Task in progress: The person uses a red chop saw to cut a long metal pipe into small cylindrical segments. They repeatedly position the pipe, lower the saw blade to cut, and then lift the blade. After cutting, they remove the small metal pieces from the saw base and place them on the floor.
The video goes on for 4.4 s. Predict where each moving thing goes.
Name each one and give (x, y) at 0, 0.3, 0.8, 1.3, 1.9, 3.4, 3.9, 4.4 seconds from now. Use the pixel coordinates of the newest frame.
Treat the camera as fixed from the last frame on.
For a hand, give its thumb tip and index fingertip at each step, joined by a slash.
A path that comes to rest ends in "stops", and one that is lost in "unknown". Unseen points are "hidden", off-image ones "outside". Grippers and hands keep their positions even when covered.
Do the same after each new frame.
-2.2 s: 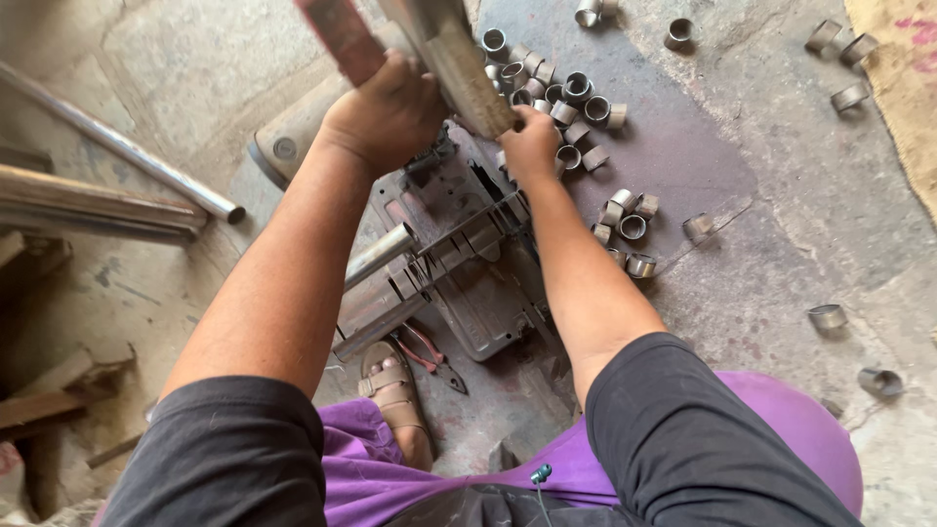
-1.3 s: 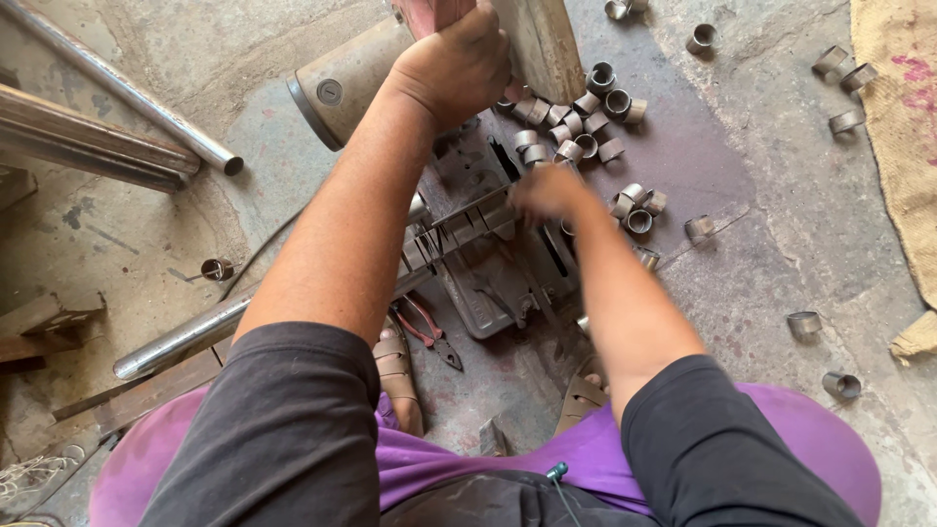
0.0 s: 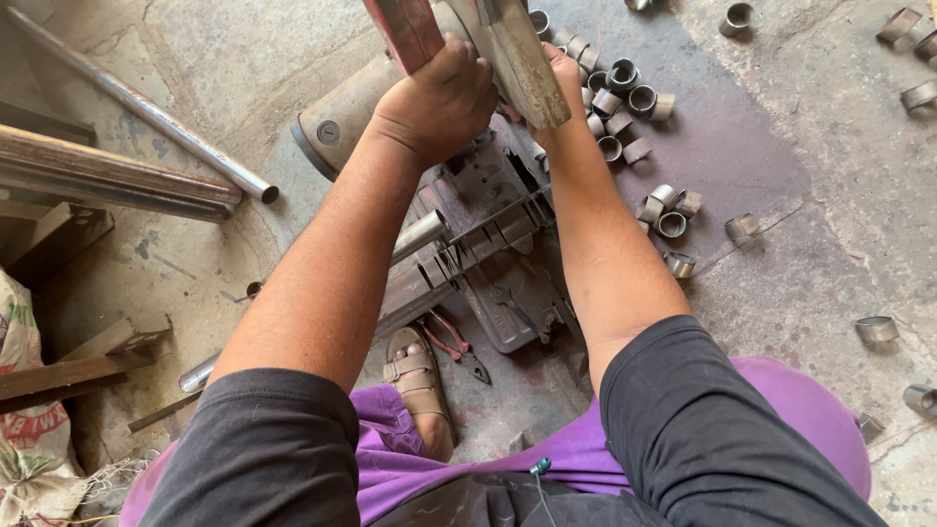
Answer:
right hand: (523, 42)/(516, 46) (531, 41)/(517, 44) (529, 38)/(519, 41) (526, 45)/(523, 37) (524, 44)/(524, 36) (534, 41)/(524, 29) stops

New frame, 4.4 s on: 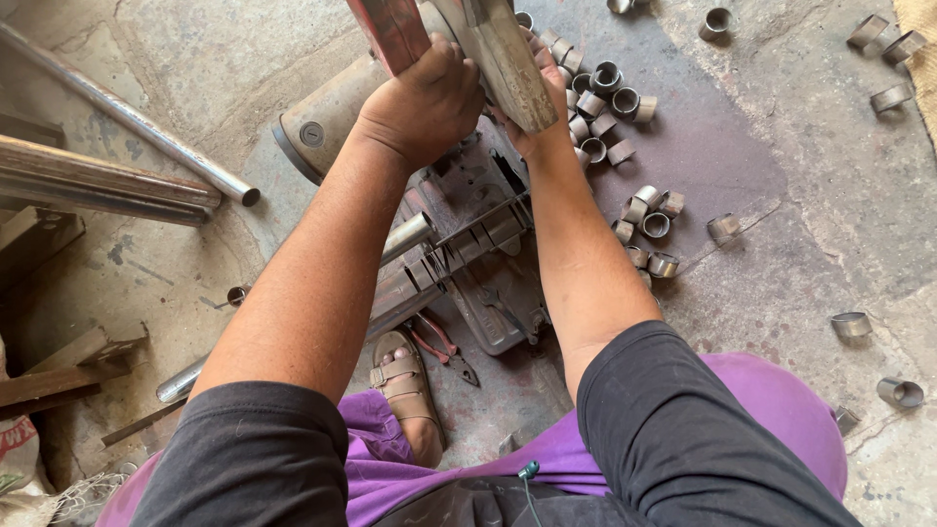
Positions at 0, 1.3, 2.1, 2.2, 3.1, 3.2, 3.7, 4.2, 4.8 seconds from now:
red-handled chop saw head: (417, 59) (412, 59) (408, 80) (407, 82) (396, 71) (397, 74) (402, 73) (403, 70) (410, 57)
worn cutting disc: hidden hidden hidden hidden hidden hidden (533, 231) (549, 248) (549, 248)
grey round flange washer: hidden (539, 52) hidden hidden hidden hidden (518, 133) (518, 133) hidden
dark arbor bolt: hidden hidden (514, 271) (507, 302) (498, 322) stops
left hand: (458, 92)/(449, 88) (456, 93)/(449, 88) (465, 90)/(467, 87) (461, 95)/(461, 101) (471, 110)/(464, 101) (466, 104)/(459, 87) (465, 108)/(457, 94) (456, 107)/(449, 96) (463, 117)/(446, 102)
right hand: (519, 43)/(510, 29) (548, 52)/(547, 40) (512, 275)/(509, 274) (505, 308)/(504, 298) (470, 209)/(469, 201) (489, 212)/(490, 205) (581, 259)/(577, 244) (570, 210)/(586, 202) (549, 161)/(557, 146)

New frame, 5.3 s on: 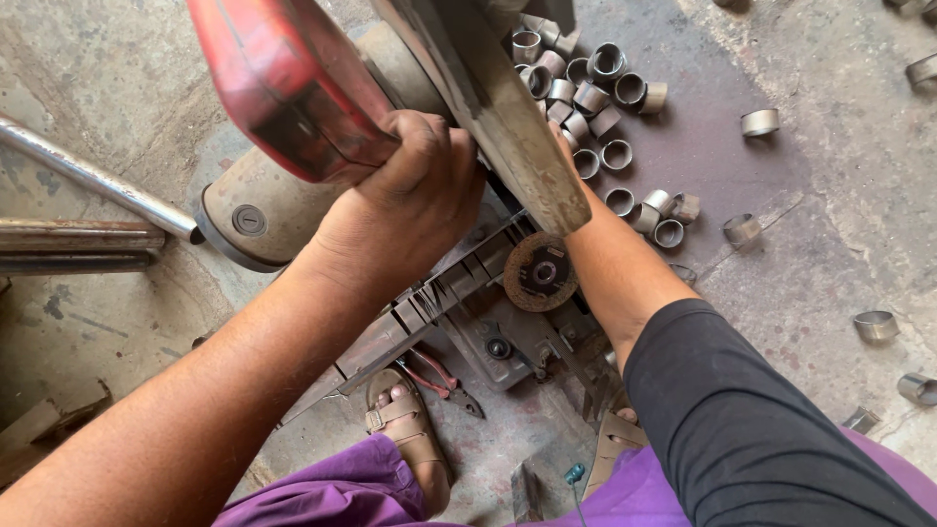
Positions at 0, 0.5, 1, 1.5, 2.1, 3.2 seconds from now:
red-handled chop saw head: (366, 124) (369, 144) (354, 148) (352, 164) (342, 162) (200, 129)
worn cutting disc: (542, 272) (542, 272) (542, 272) (542, 272) (548, 291) (899, 302)
grey round flange washer: hidden hidden hidden (405, 390) (426, 428) (426, 428)
left hand: (443, 180)/(419, 156) (456, 195)/(446, 154) (479, 208)/(469, 156) (465, 174)/(453, 142) (446, 174)/(439, 145) (375, 409)/(364, 322)
right hand: (491, 139)/(498, 107) (504, 112)/(530, 81) (497, 188)/(492, 144) (484, 332)/(448, 313) (560, 282)/(516, 254) (927, 344)/outside

